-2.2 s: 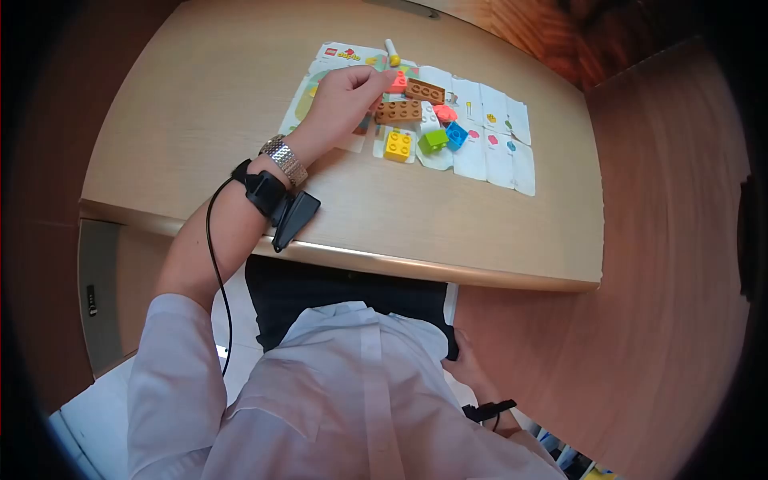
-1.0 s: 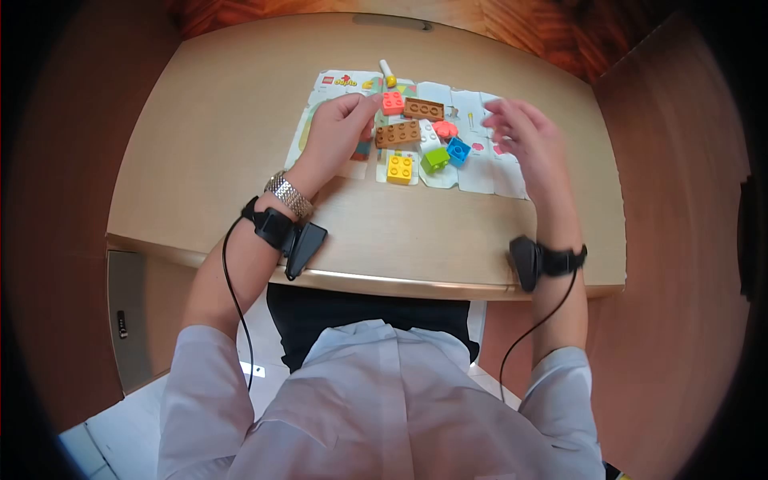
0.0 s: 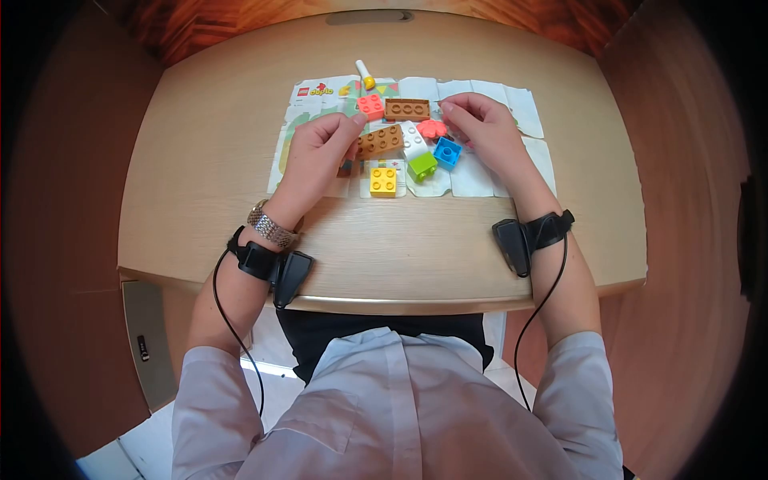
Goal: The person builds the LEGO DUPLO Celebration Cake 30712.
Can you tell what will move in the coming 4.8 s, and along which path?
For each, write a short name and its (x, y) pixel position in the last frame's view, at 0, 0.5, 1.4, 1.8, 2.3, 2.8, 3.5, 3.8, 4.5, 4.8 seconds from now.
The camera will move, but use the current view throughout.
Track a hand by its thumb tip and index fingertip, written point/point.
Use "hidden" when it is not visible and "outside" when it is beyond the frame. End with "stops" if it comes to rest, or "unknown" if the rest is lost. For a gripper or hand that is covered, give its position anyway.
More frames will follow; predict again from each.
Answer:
brown 2x4 Duplo plate: (407, 109) (407, 109) (407, 109) (410, 105) (426, 95) (426, 95) (450, 81) (394, 173) (394, 214) (395, 215)
brown 2x4 Duplo plate: (379, 142) (379, 142) (379, 145) (383, 142) hidden hidden (341, 133) stops
yellow 2x2 Duplo brick: (383, 181) (383, 181) (377, 174) (368, 166) (357, 159) (350, 152) stops
white curved Duplo brick: (412, 139) (412, 139) (419, 143) (422, 139) (430, 128) (422, 124) stops
coral Duplo flower piece: (432, 128) (432, 128) (442, 131) (445, 131) (447, 130) (450, 129) (456, 126) stops
left hand: (361, 118)/(352, 150) (370, 125)/(363, 152) (390, 193)/(389, 147) (385, 177)/(387, 131) (367, 169)/(364, 138) (373, 152)/(369, 123) (360, 130)/(365, 119) (346, 118)/(354, 106) (370, 212)/(361, 186) (369, 234)/(367, 208)
right hand: (444, 107)/(439, 109) (436, 112)/(434, 96) (423, 146)/(427, 123) (411, 146)/(404, 106) (422, 142)/(427, 108) (452, 107)/(440, 89) (453, 93)/(456, 84) (403, 181)/(392, 163) (404, 203)/(401, 188) (431, 133)/(430, 126)

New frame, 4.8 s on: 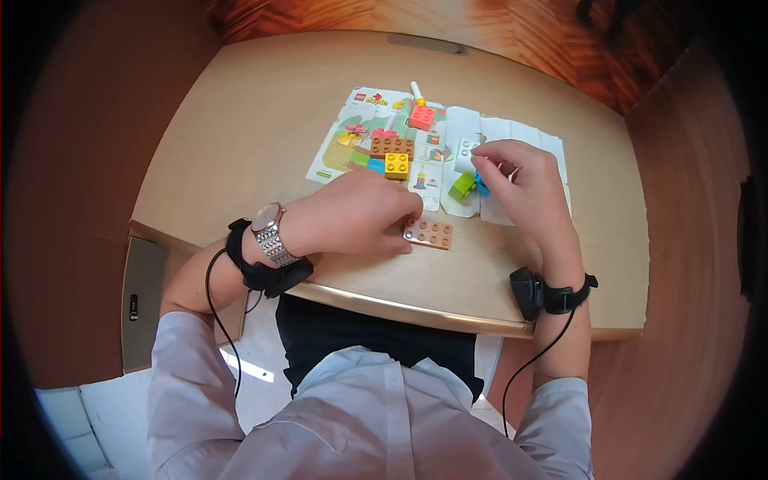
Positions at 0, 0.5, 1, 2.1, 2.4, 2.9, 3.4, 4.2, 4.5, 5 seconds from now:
blue 2x2 Duplo brick: (481, 185) (482, 175) (483, 146) (463, 158) (441, 200) (436, 216) (431, 219) stops
right hand: (479, 161)/(478, 155) (492, 184)/(493, 161) (495, 157)/(481, 127) (465, 177)/(450, 134) (439, 220)/(432, 186) (445, 237)/(441, 207) (441, 234)/(437, 210) (441, 235)/(438, 212) (440, 237)/(437, 216) (436, 237)/(433, 208)

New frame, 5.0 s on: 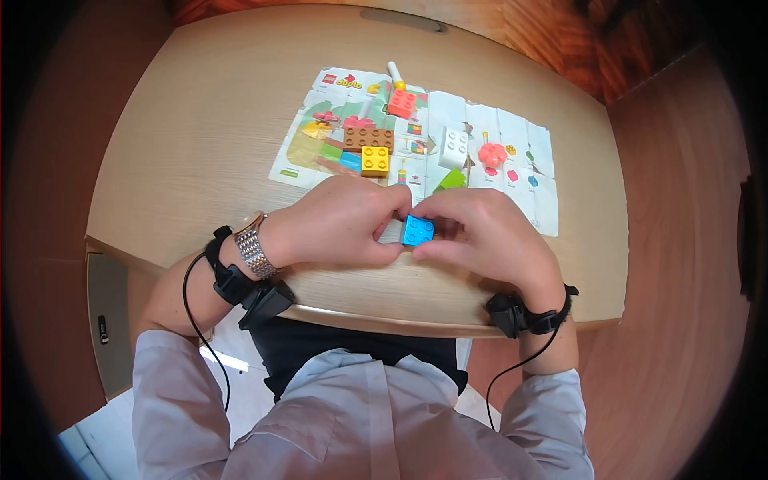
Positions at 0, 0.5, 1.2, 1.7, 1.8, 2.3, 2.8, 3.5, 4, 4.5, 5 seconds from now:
blue 2x2 Duplo brick: (418, 232) (401, 237) (400, 239) (416, 231) stops
yellow 2x2 Duplo brick: (374, 161) (374, 161) (392, 165) (499, 159) (497, 169) (476, 188) stops
right hand: (424, 250)/(419, 217) (413, 174)/(397, 145) (408, 179)/(397, 150) (496, 170)/(495, 144) (493, 178)/(494, 156) (471, 208)/(468, 175) (476, 200)/(477, 172) (486, 186)/(484, 165) (476, 194)/(480, 173) (474, 199)/(476, 176) (472, 197)/(473, 171)

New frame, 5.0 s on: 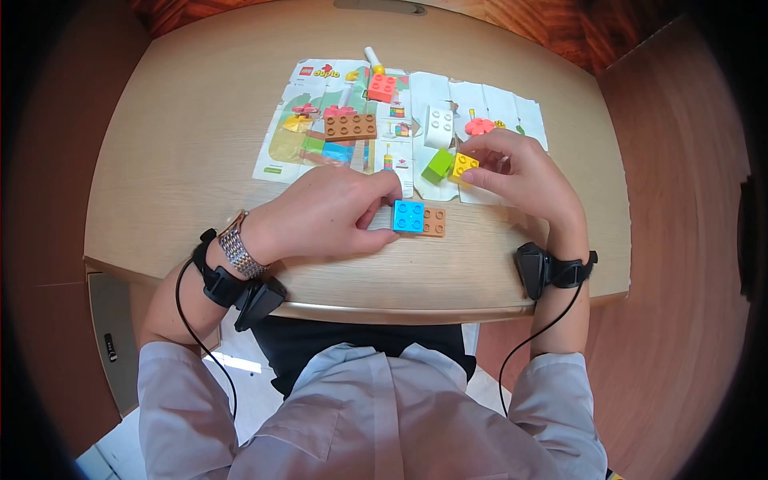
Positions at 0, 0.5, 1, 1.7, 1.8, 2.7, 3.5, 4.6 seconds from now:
lime green 2x2 Duplo brick: (438, 166) (436, 168) (450, 148) (482, 128) (475, 136) (417, 184) (378, 176) (381, 173)
left hand: (386, 237)/(383, 209) (387, 238)/(384, 210) (386, 238)/(383, 210) (389, 245)/(384, 208) (394, 248)/(389, 205) (404, 212)/(403, 152) (385, 197)/(382, 170) (381, 180)/(385, 155)
right hand: (465, 175)/(464, 149) (436, 192)/(436, 154) (442, 169)/(439, 133) (466, 148)/(466, 106) (460, 156)/(456, 110) (414, 213)/(397, 127) (486, 126)/(487, 92) (477, 134)/(473, 110)

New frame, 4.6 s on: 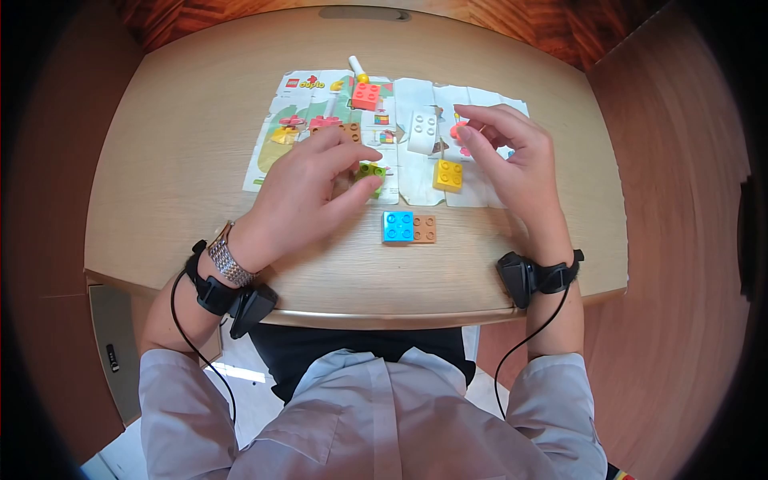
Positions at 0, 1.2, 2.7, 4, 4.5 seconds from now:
blue 2x2 Duplo brick: (398, 227) (404, 229) (395, 233) (386, 237) (387, 237)
coral 2x2 Duplo brick: (366, 96) (366, 96) (366, 96) (362, 104) (417, 145)
coral Duplo flower piece: (461, 132) (467, 107) hidden hidden hidden
left hand: (370, 185)/(373, 161) (388, 252)/(393, 217) (377, 253)/(378, 224) stops
right hand: (462, 134)/(456, 111) (451, 143)/(439, 120) (450, 138)/(443, 118) (367, 110)/(352, 91) (410, 137)/(401, 123)

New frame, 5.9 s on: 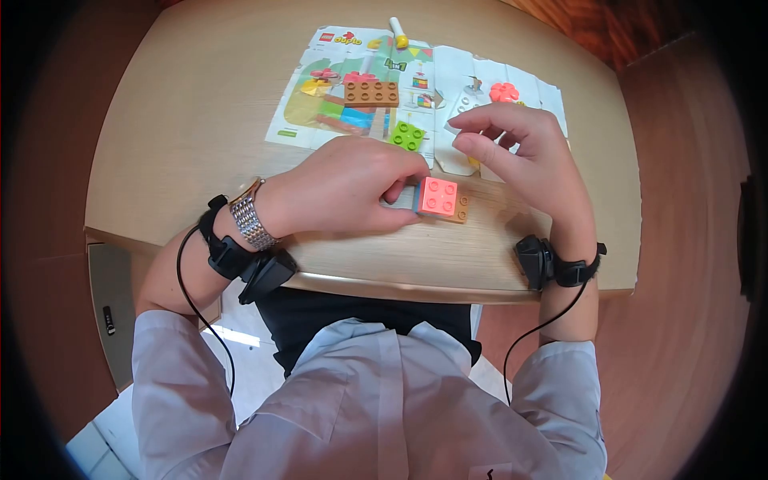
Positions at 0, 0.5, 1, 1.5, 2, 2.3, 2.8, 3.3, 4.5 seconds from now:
blue 2x2 Duplo brick: (418, 199) (415, 204) (423, 198) (421, 194) (423, 189) (420, 189) (426, 194) (420, 195) (424, 221)
lime green 2x2 Duplo brick: (407, 137) (407, 137) (407, 137) (407, 137) (407, 137) (407, 137) (407, 137) (407, 137) (417, 152)
coral 2x2 Duplo brick: (438, 197) (437, 200) (446, 188) (444, 186) (446, 181) (441, 181) (462, 169) (451, 196) (455, 226)
left hand: (409, 219)/(412, 186) (413, 224)/(416, 190) (415, 226)/(404, 194) (418, 220)/(398, 198) (421, 219)/(400, 194) (426, 215)/(406, 190) (417, 219)/(404, 195) (409, 215)/(405, 188) (415, 242)/(421, 211)
right hand: (459, 143)/(457, 127) (450, 135)/(451, 126) (445, 211)/(444, 176) (444, 211)/(445, 172) (444, 207)/(447, 168) (437, 210)/(443, 171) (457, 199)/(459, 161) (448, 217)/(451, 186) (431, 173)/(401, 142)

